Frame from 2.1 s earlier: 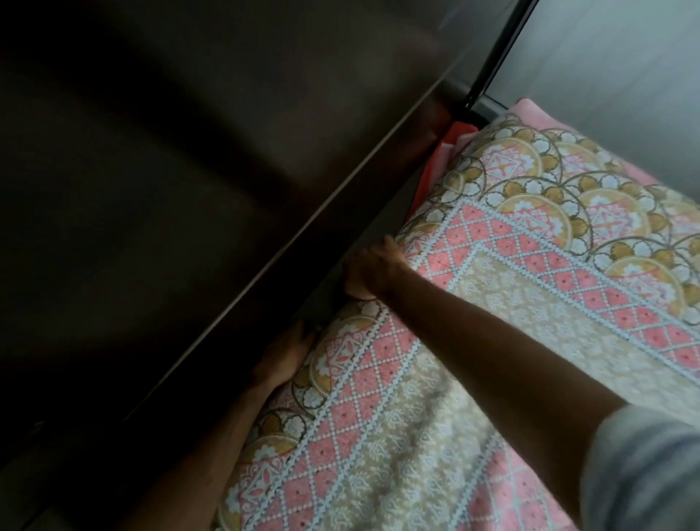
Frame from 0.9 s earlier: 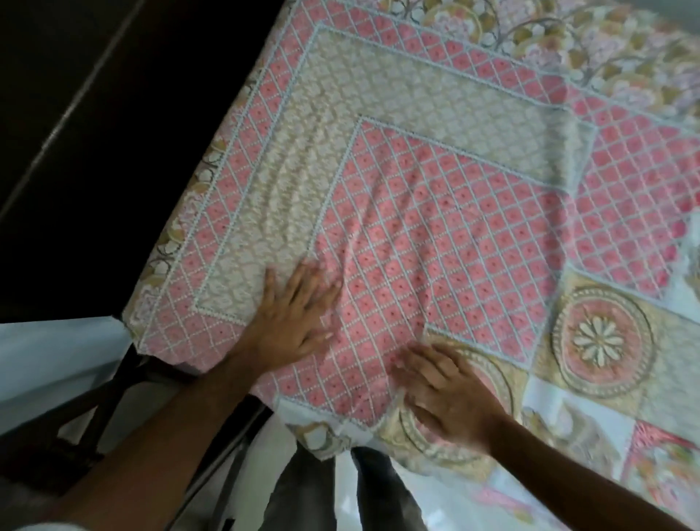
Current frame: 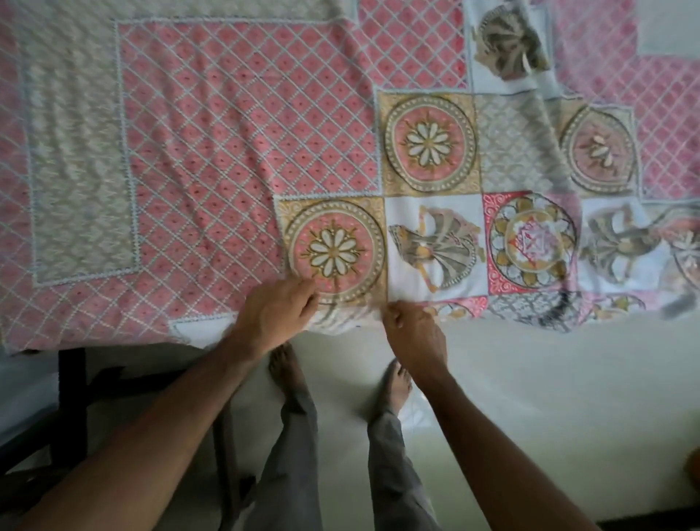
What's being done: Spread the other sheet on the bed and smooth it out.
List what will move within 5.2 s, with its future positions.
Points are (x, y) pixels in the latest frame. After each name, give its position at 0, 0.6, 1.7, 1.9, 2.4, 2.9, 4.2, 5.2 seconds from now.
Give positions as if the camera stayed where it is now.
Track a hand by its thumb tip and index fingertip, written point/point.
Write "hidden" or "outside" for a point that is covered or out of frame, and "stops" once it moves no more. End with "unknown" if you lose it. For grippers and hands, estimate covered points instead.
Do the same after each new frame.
pink and beige patterned bedsheet: (350, 164) (420, 210) (570, 172) (594, 160) (647, 144) outside outside outside
left hand: (315, 294)/(301, 304) (336, 326)/(335, 325) (515, 256)/(510, 226) (550, 262)/(537, 217) (632, 241)/(612, 205) (678, 223)/(651, 190) outside outside
right hand: (384, 310)/(388, 319) (502, 309)/(474, 307) (655, 292)/(638, 305) (679, 300)/(686, 297) outside outside outside outside

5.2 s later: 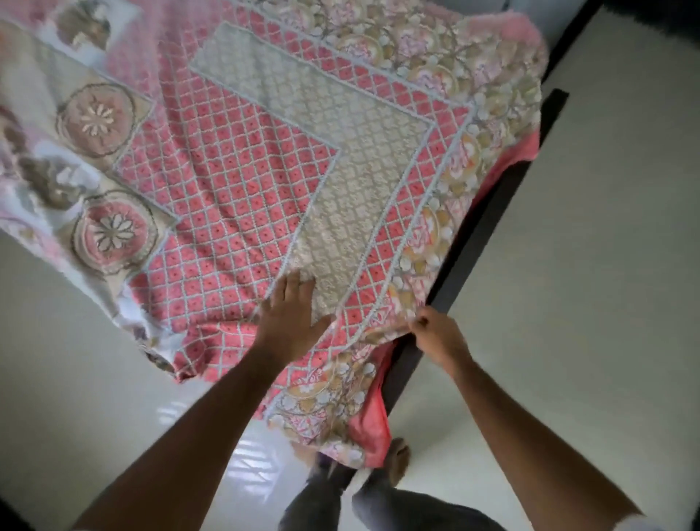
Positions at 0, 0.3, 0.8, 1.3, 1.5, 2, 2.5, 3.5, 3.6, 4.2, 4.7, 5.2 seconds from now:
pink and beige patterned bedsheet: (273, 181) (264, 185) (295, 151) (316, 115) (326, 106) (370, 56) (374, 33) (306, 148) (286, 173) (218, 227) (233, 252) (242, 237)
left hand: (331, 317)/(309, 278) (336, 310)/(307, 296) (395, 276)/(363, 263) (459, 176)/(426, 172) (470, 156)/(439, 146) (492, 135)/(453, 125) (516, 123)/(493, 92) (375, 326)/(344, 332) (334, 381)/(305, 406) (307, 437)/(313, 448) (326, 483)/(336, 504) (303, 472)/(305, 470)
right hand: (413, 323)/(418, 333) (431, 252)/(437, 270) (501, 218)/(516, 229) (511, 70)/(520, 40) (509, 63)/(515, 41) (548, 24)/(530, 41) (562, 22)/(550, 41) (429, 254)/(385, 248) (399, 294)/(353, 289) (336, 374)/(330, 361) (352, 418)/(352, 420) (369, 436)/(363, 427)

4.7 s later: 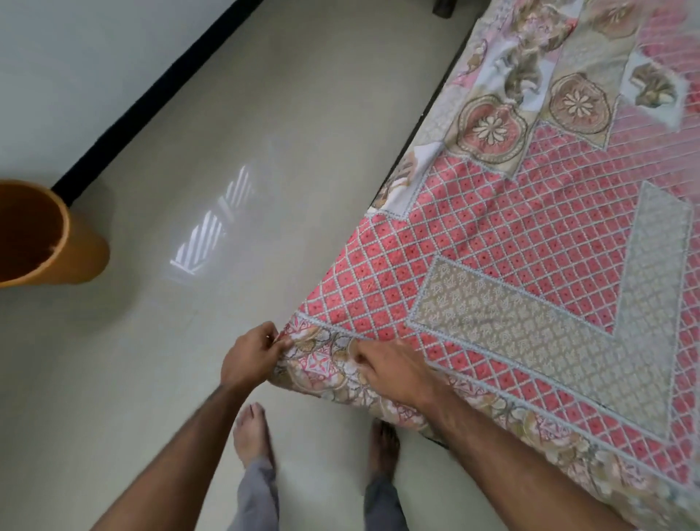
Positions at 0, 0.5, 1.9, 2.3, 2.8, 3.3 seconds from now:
pink and beige patterned bedsheet: (536, 241) (554, 249) (521, 294) (552, 285) (591, 303) outside
left hand: (289, 338)/(272, 351) (313, 317)/(313, 319) (339, 272)/(346, 281) (374, 251)/(368, 255) (536, 445)/(548, 450) outside
right hand: (362, 362)/(359, 362) (348, 382)/(345, 373) (511, 400)/(477, 380) (509, 428)/(485, 424) (647, 505)/(622, 495) outside/(674, 497)

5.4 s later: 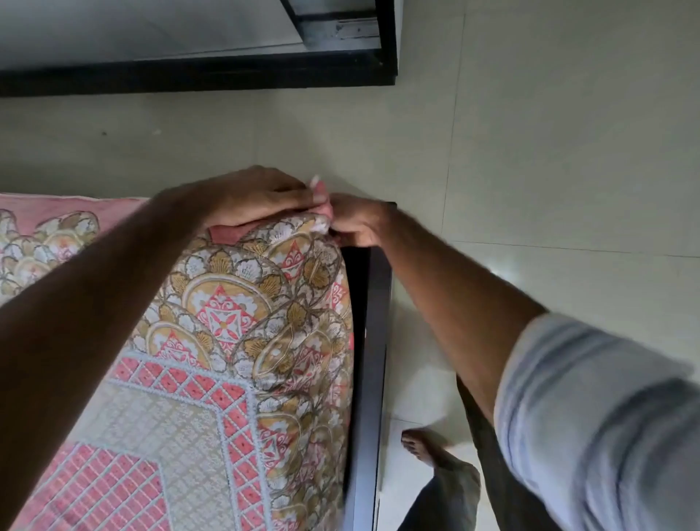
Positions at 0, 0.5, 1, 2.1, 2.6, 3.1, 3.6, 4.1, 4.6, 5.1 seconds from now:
pink and beige patterned bedsheet: (191, 367) (192, 370) (151, 364) (156, 478) (93, 405) (82, 337) (98, 333) (118, 334) (35, 375) (84, 462)
left hand: (326, 190)/(310, 219) (318, 205)/(320, 209) (289, 291)/(269, 244) (269, 502)/(234, 472) (274, 356)/(245, 316) (291, 248)/(267, 219) (286, 217)/(276, 213) (293, 215)/(277, 222) (284, 214)/(272, 205) (242, 374)/(193, 379)

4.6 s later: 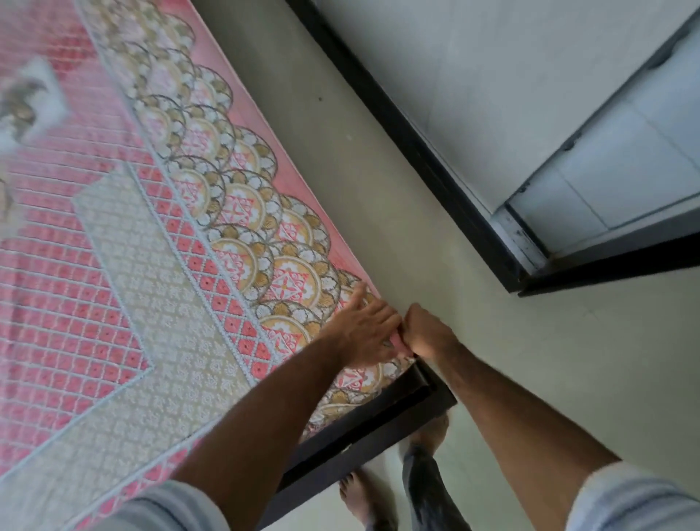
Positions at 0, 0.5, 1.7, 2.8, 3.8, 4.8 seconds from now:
pink and beige patterned bedsheet: (159, 246) (110, 328) outside outside outside outside
left hand: (403, 346)/(394, 317) (255, 387)/(226, 354) outside outside outside outside
right hand: (398, 321)/(406, 325) (298, 339)/(296, 294) outside/(33, 528) outside outside outside

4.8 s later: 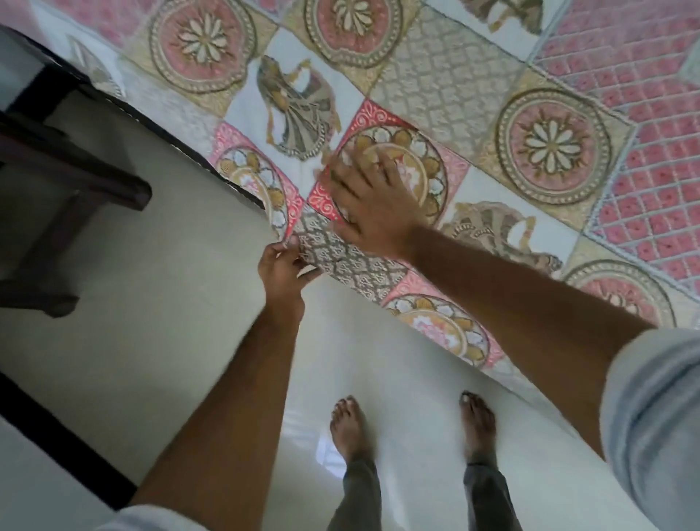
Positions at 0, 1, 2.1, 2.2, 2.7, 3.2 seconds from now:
pink and beige patterned bedsheet: (448, 153) (589, 167) outside outside outside outside
left hand: (296, 238)/(294, 246) (491, 217)/(498, 186) (679, 412)/outside (661, 446)/outside outside outside
right hand: (331, 220)/(324, 168) (519, 278)/(503, 260) outside/(685, 330) outside (686, 486)/(667, 424) outside

